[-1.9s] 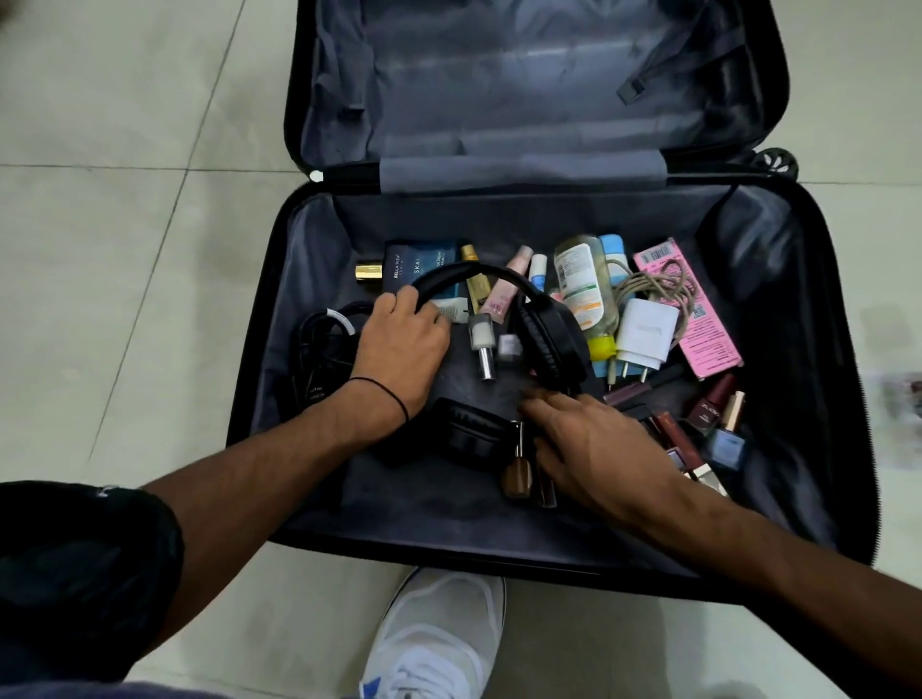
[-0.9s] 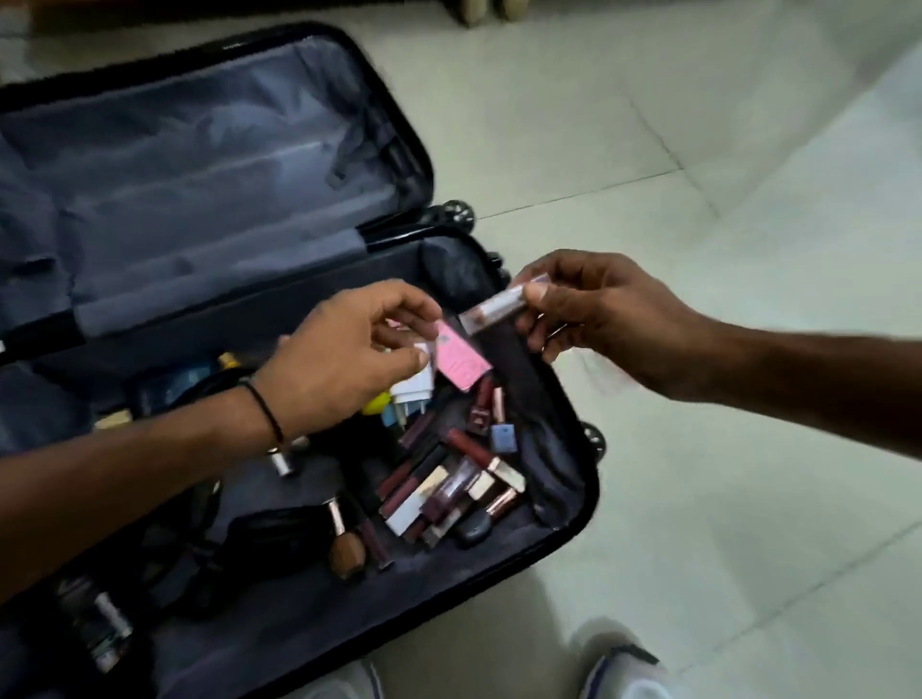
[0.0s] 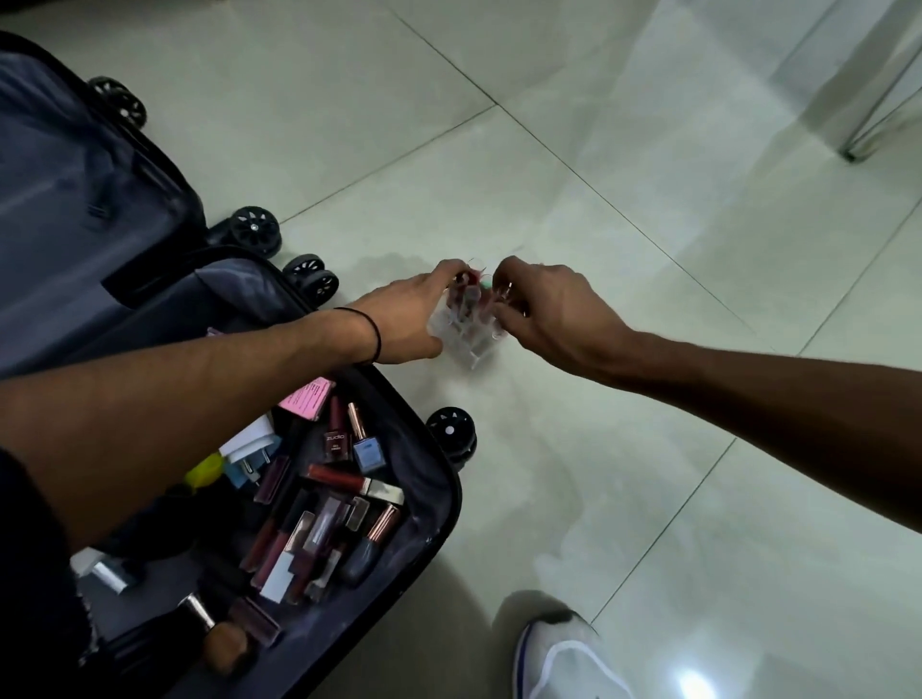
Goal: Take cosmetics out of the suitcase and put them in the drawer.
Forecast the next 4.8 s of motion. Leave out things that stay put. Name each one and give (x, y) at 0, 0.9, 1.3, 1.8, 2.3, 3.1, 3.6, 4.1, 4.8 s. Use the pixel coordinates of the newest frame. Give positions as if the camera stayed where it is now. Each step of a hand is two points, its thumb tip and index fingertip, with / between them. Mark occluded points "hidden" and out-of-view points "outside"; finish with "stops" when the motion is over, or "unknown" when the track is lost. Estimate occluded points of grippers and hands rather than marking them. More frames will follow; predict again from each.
clear plastic lipstick organizer box: (470, 317) (477, 311) (475, 313) (465, 321) (468, 322) (471, 317) (473, 314) (475, 247) hidden
left hand: (435, 342)/(462, 264) (433, 346)/(453, 262) (436, 356)/(449, 283) (438, 357)/(447, 293) (439, 358)/(449, 298) (435, 357)/(450, 325) (436, 356)/(449, 324) (432, 245)/(433, 265) unknown
right hand: (500, 302)/(504, 296) (546, 288)/(562, 273) (549, 283)/(545, 289) (496, 306)/(500, 267) (506, 299)/(503, 280) (489, 307)/(513, 273) (451, 355)/(507, 287) (477, 302)/(505, 234) unknown

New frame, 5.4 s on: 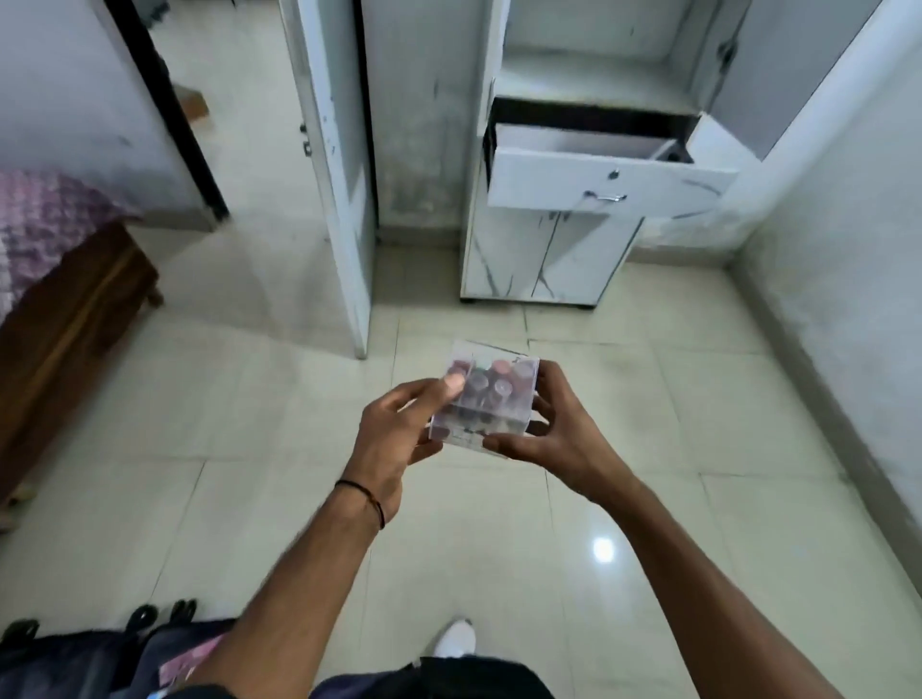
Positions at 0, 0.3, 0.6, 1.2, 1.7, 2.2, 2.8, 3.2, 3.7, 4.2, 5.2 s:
clear plastic lipstick organizer box: (486, 396) (596, 292) (641, 194) (640, 98) (580, 82) (538, 112) (542, 129) (523, 129) (508, 139) stops
left hand: (463, 379)/(460, 385) (547, 262)/(556, 286) (606, 167)/(613, 187) (614, 86)/(619, 97) (556, 93)/(557, 100) (533, 151)/(517, 149) (537, 152)/(510, 147) (510, 161)/(500, 157) (522, 193)/(502, 175) (510, 197)/(501, 172) (525, 184)/(525, 179)
right hand: (491, 440)/(513, 376) (596, 333)/(616, 278) (642, 224)/(659, 183) (647, 113)/(649, 88) (585, 95)/(587, 77) (543, 120)/(543, 111) (550, 142)/(548, 126) (529, 137)/(529, 128) (514, 150)/(516, 137) (532, 153)/(534, 143) (538, 165)/(530, 163)

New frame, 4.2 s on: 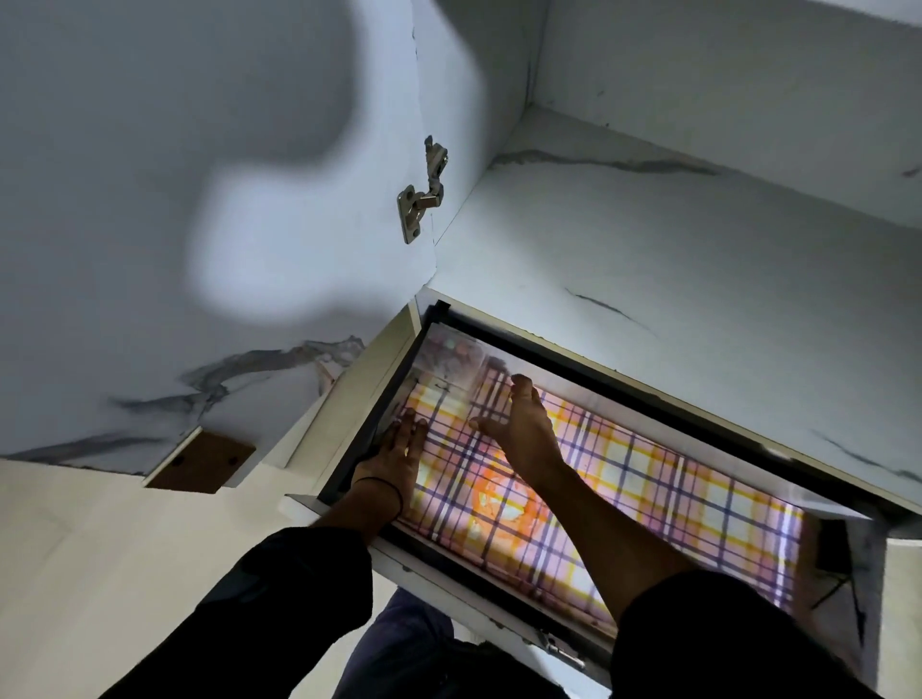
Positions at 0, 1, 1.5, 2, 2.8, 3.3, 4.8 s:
left hand: (403, 483)/(417, 415) outside outside unknown
right hand: (476, 421)/(507, 382) outside outside outside outside outside outside

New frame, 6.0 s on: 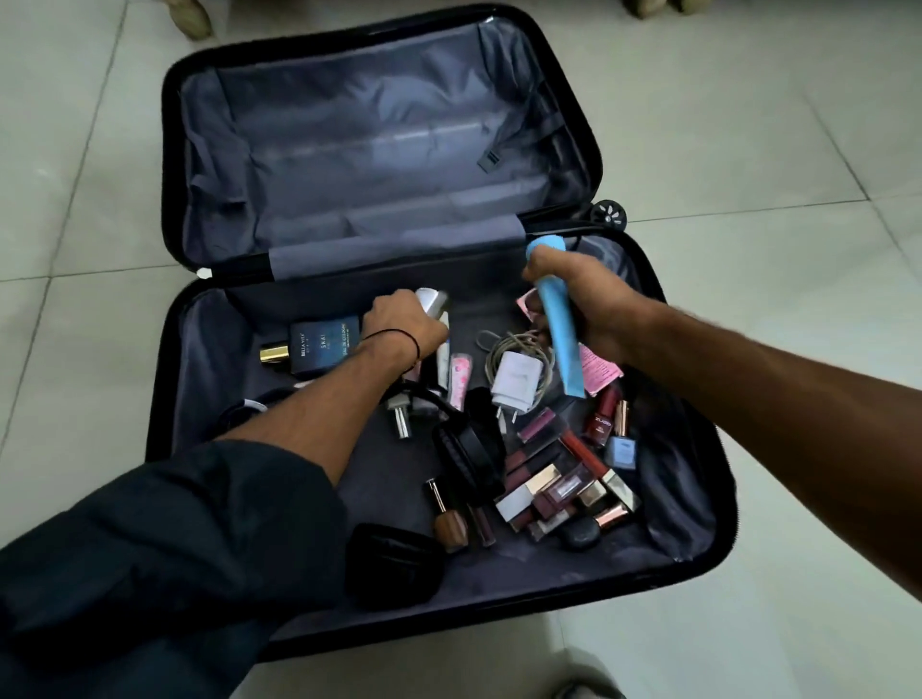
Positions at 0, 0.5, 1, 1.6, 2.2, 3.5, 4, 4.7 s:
clear bottle with yellow cap: (425, 313) (379, 326) (339, 344) (443, 329) hidden hidden hidden hidden
light blue squeeze tube: (558, 316) (509, 356) (485, 346) (571, 325) hidden hidden hidden hidden
small pale pink tube: hidden (405, 320) (360, 326) (471, 311) hidden hidden hidden hidden
slim white tube with blue band: (442, 350) (442, 350) (481, 338) (542, 318) hidden hidden hidden hidden
left hand: (441, 322)/(411, 310) (422, 324)/(404, 322) (372, 342)/(371, 336) (483, 322)/(480, 319) unknown
right hand: (520, 280)/(524, 288) (464, 337)/(471, 341) (432, 316)/(463, 298) (528, 307)/(519, 293) unknown

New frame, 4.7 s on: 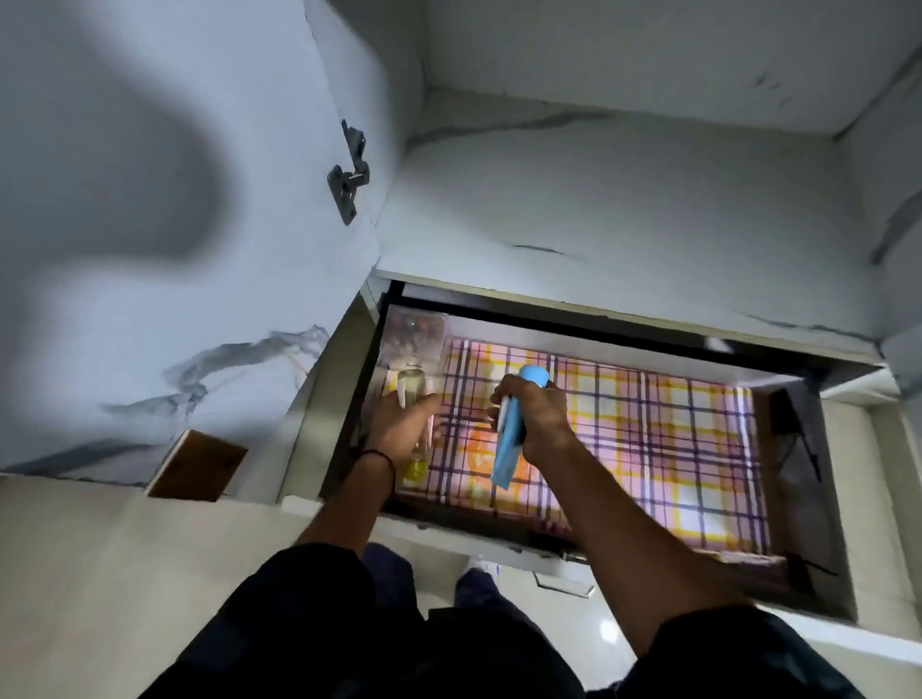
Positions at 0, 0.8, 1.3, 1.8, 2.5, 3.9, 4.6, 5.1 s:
clear bottle with yellow cap: (413, 422) (450, 380) (429, 403) (424, 416) (422, 441) (407, 442) (405, 425) (393, 430)
light blue squeeze tube: (514, 424) (523, 414) (488, 411) (501, 414) (498, 424) (449, 444) (433, 445) (436, 435)
small pale pink tube: (431, 414) (474, 367) (460, 366) (452, 356) stops
slim white tube with blue band: (503, 411) (492, 386) (467, 381) (464, 362) (464, 362) (464, 362) (464, 362) (467, 354)
left hand: (441, 398)/(438, 410) (477, 384)/(460, 369) (448, 419)/(440, 415) (444, 439)/(424, 412) (432, 403)/(407, 415) (428, 430)/(402, 422) (417, 428)/(399, 402) (434, 446)/(423, 419)
right hand: (499, 391)/(505, 392) (500, 383)/(517, 385) (473, 374)/(488, 376) (490, 362)/(508, 377) (514, 385)/(536, 386) (453, 424)/(472, 408) (436, 444)/(449, 420) (458, 343)/(479, 344)

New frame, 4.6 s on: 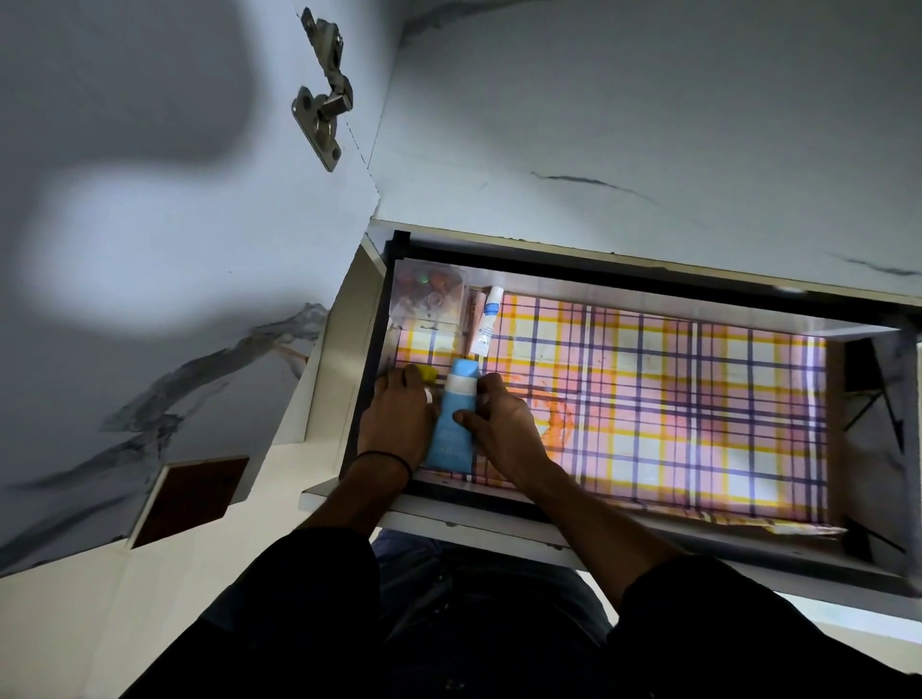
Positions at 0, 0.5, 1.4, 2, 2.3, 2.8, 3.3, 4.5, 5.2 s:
small pale pink tube: (474, 319) (472, 318) (503, 436) (518, 434) (505, 436) (498, 453) hidden hidden hidden
slim white tube with blue band: (487, 321) (489, 310) (514, 444) (542, 439) (538, 452) (533, 459) hidden hidden hidden
left hand: (437, 399)/(415, 369) (457, 417)/(443, 386) (460, 417)/(446, 386) (520, 434)/(522, 403) (506, 427)/(502, 396) (482, 432)/(482, 413) outside outside outside
right hand: (458, 414)/(472, 386) (478, 299)/(502, 296) (499, 430)/(508, 420) (528, 425)/(542, 398) (522, 423)/(534, 398) (554, 372)/(557, 387) outside outside outside

